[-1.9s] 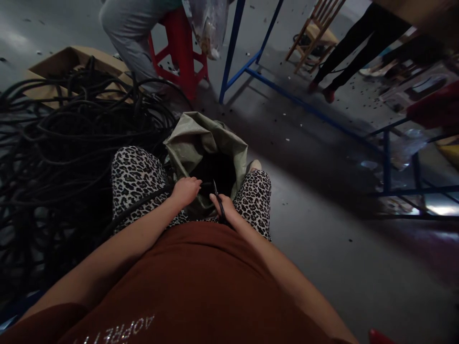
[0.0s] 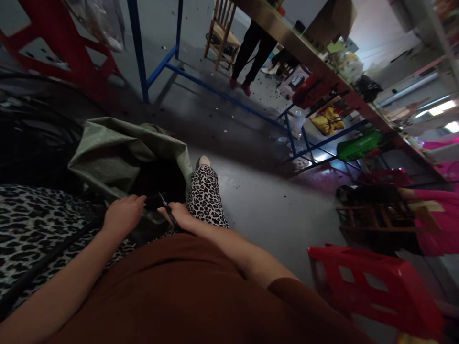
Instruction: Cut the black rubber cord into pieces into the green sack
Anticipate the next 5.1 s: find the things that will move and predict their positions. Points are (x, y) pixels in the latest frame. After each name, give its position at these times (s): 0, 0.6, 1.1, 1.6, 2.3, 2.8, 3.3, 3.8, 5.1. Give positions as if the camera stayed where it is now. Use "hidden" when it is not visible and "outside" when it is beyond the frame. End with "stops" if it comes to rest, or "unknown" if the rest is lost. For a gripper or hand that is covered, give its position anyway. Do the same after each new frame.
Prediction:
long black rubber cord: (66, 244) (65, 247) (64, 248) (67, 247) (62, 251) (61, 252) (59, 255) (58, 254) (61, 252)

